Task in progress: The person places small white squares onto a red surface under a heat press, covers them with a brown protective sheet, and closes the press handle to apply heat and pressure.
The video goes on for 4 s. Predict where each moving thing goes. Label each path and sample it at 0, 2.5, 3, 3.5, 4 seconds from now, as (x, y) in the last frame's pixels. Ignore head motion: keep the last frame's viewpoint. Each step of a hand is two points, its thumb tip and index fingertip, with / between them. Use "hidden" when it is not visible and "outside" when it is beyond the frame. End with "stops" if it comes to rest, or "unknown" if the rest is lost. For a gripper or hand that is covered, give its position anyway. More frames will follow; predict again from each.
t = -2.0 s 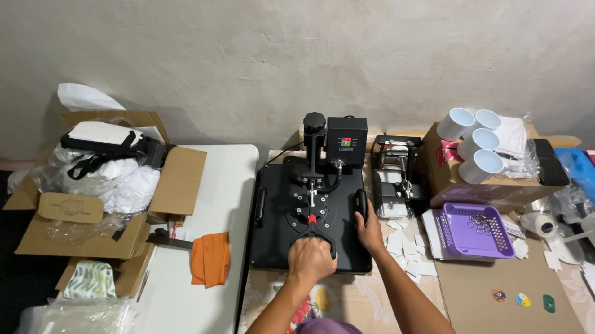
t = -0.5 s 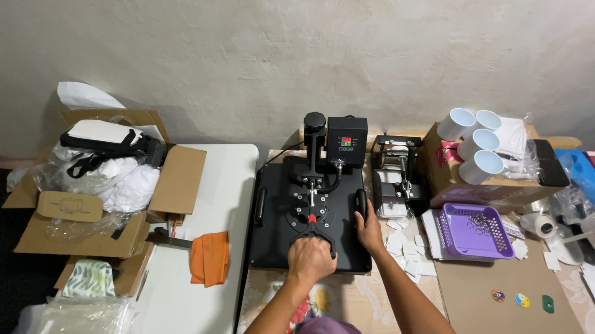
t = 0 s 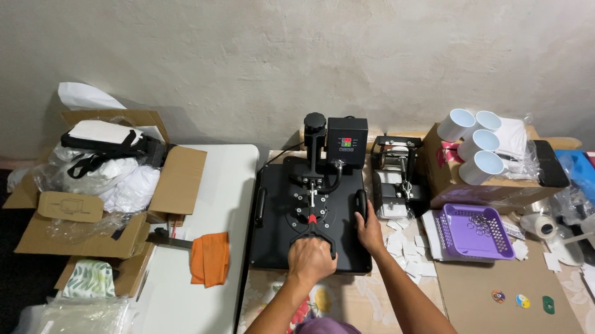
right hand: (357, 212)/(368, 199) (427, 295)/outside (355, 210)/(370, 198) (356, 205)/(366, 193) (357, 205)/(368, 192)

